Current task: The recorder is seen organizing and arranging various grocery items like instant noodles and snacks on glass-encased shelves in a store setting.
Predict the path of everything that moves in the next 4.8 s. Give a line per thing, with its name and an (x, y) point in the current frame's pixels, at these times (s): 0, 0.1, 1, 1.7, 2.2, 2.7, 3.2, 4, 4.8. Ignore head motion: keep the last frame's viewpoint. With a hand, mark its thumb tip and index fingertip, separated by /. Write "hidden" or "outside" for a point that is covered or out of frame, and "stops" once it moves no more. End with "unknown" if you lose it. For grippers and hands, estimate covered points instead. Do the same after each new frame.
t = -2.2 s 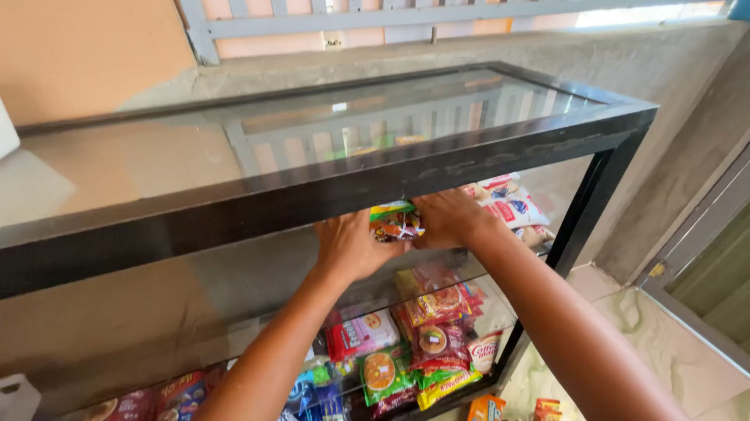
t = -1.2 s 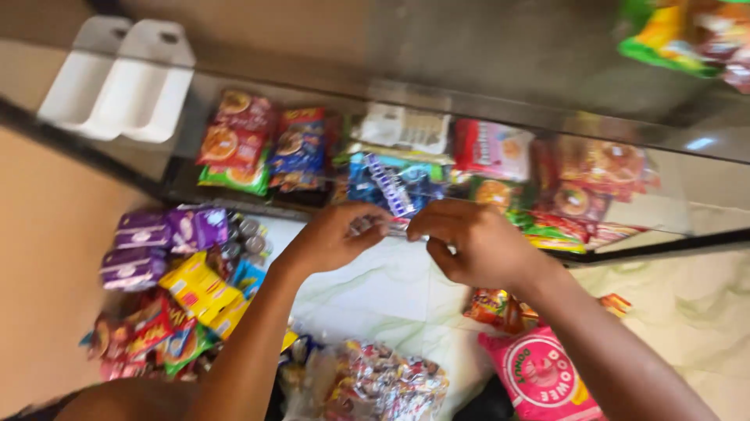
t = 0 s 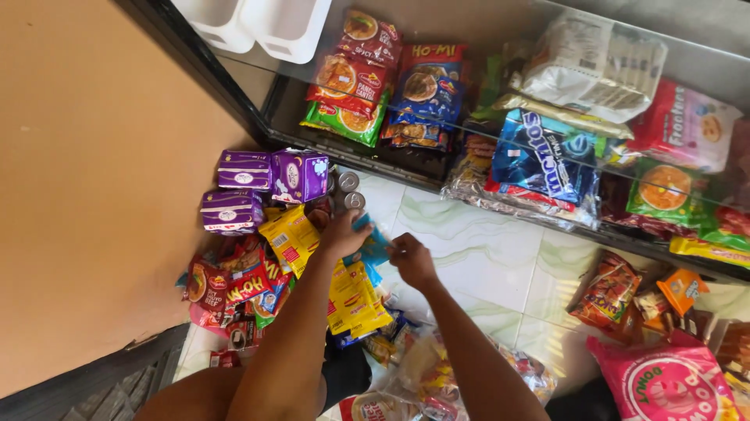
blue and clear misua noodle packet: (371, 240) (400, 240) hidden hidden hidden hidden hidden hidden hidden
left hand: (369, 224)/(362, 208) (394, 224)/(382, 226) outside outside outside unknown
right hand: (388, 251)/(393, 250) (418, 252)/(421, 244) outside outside outside outside outside outside outside

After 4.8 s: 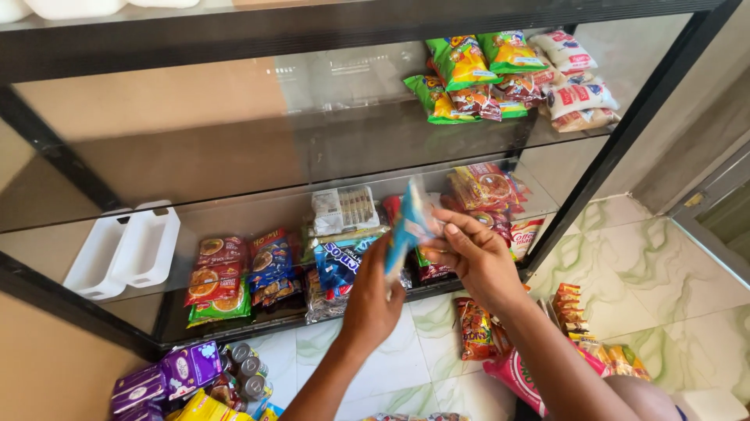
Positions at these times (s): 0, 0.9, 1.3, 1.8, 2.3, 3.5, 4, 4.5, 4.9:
blue and clear misua noodle packet: (409, 227) (378, 220) (340, 223) (361, 224) (407, 246) (376, 224) (408, 249) (397, 287) (402, 271)
left hand: (400, 283)/(385, 233) (382, 246)/(351, 222) (370, 264)/(371, 243) (388, 276)/(384, 254) (396, 311)/(393, 285) (389, 294)/(378, 251) (389, 310)/(384, 260) (372, 258)/(375, 241) (369, 253)/(368, 246)
right hand: (451, 228)/(436, 216) (407, 270)/(407, 250) (408, 272)/(412, 247) (415, 270)/(405, 265) (463, 235)/(452, 221) (405, 290)/(396, 269) (450, 235)/(441, 221) (416, 265)/(407, 260) (420, 287)/(418, 253)

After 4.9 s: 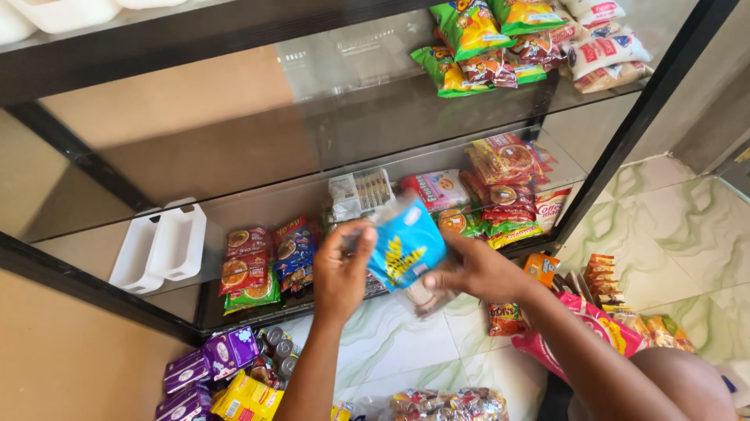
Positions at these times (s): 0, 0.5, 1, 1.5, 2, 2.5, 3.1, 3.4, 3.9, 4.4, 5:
blue and clear misua noodle packet: (410, 254) (401, 236) (402, 227) (375, 221) (439, 226) (416, 217) (422, 225) (399, 233) (399, 260) (403, 276) (434, 268)
left hand: (375, 237)/(374, 229) (339, 232)/(339, 226) (332, 228)/(324, 219) (385, 253)/(378, 233) (422, 274)/(393, 231) (400, 280)/(393, 228) (361, 245)/(361, 236) (329, 237)/(334, 232) (356, 265)/(341, 245) (366, 302)/(347, 265) (405, 301)/(396, 279)
right hand: (429, 269)/(426, 234) (453, 233)/(454, 201) (444, 235)/(439, 208) (425, 268)/(419, 245) (472, 204)/(466, 201) (463, 221)/(464, 196) (487, 203)/(486, 203) (467, 215)/(463, 203) (456, 244)/(449, 250) (461, 288)/(458, 263) (484, 278)/(490, 255)

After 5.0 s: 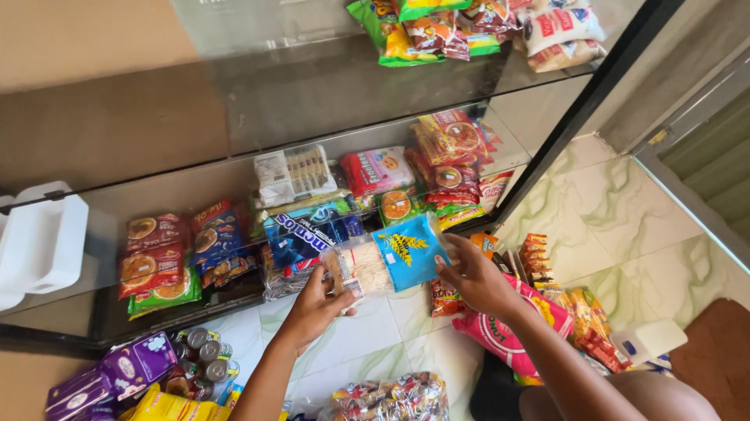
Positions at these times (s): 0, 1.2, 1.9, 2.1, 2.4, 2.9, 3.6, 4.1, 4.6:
blue and clear misua noodle packet: (387, 260) (457, 127) (450, 110) (453, 109) (452, 109) (465, 117) stops
left hand: (355, 292)/(344, 266) (430, 141)/(410, 130) (430, 130)/(414, 104) (431, 131)/(416, 103) (425, 132)/(412, 111) (388, 222)/(387, 216) (323, 173)/(323, 167) (329, 219)/(329, 203) (281, 307)/(278, 303)
right hand: (438, 264)/(442, 237) (480, 137)/(491, 119) (481, 129)/(474, 114) (482, 130)/(473, 112) (476, 133)/(475, 114) (447, 160)/(445, 137) (414, 185)/(397, 155) (418, 194)/(414, 181) (314, 295)/(310, 292)

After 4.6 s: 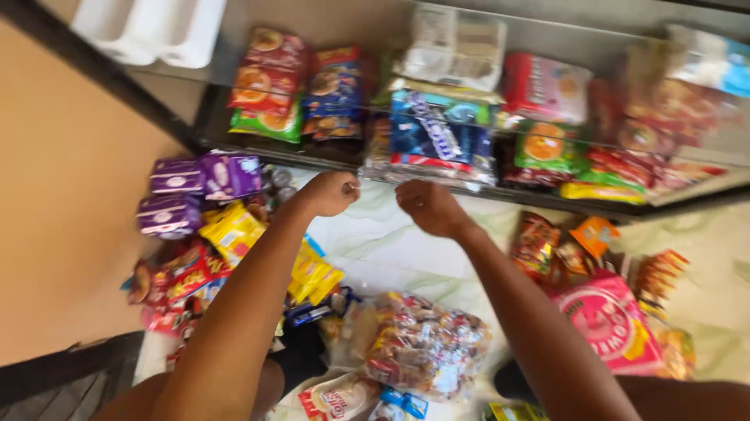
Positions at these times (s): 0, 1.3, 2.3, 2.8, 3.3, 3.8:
strip of yellow Krem-Top sachets: (252, 246) (300, 266) (476, 272) (548, 155) (546, 139) (555, 165)
left hand: (358, 195)/(355, 189) (305, 233)/(306, 233) (476, 235)/(475, 233) (503, 193)/(502, 178) (499, 180)/(505, 173) (487, 189)/(497, 183)
right hand: (402, 201)/(398, 195) (337, 261)/(330, 255) (469, 291)/(457, 264) (532, 182)/(532, 152) (526, 189)/(525, 165) (545, 198)/(528, 174)

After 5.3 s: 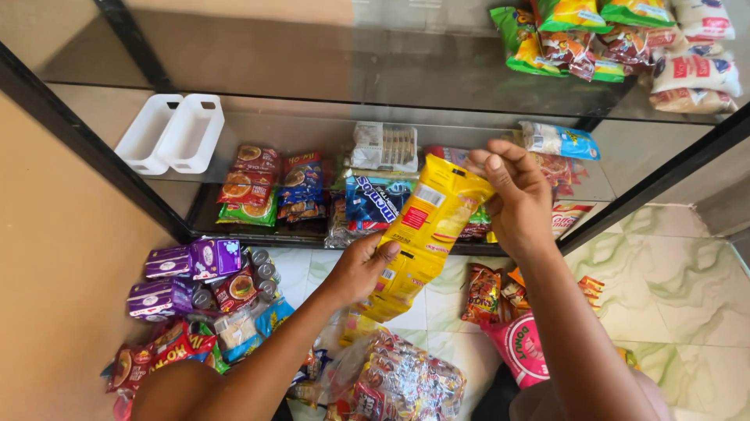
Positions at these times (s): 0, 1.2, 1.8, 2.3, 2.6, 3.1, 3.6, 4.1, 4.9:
strip of yellow Krem-Top sachets: (420, 240) (400, 266) (385, 247) (399, 229) (410, 229) (412, 224) (423, 251) (415, 254) (425, 253)
left hand: (398, 248)/(409, 247) (376, 211)/(396, 201) (348, 193)/(367, 180) (383, 231)/(386, 190) (399, 229)/(401, 195) (395, 211)/(391, 158) (355, 201)/(414, 177) (406, 240)/(425, 189) (424, 259)/(418, 176)
right hand: (495, 161)/(493, 146) (435, 228)/(402, 220) (392, 260)/(398, 216) (412, 228)/(416, 201) (418, 224)/(430, 195) (441, 197)/(453, 158) (466, 176)/(468, 154) (485, 173)/(482, 155) (545, 160)/(483, 119)

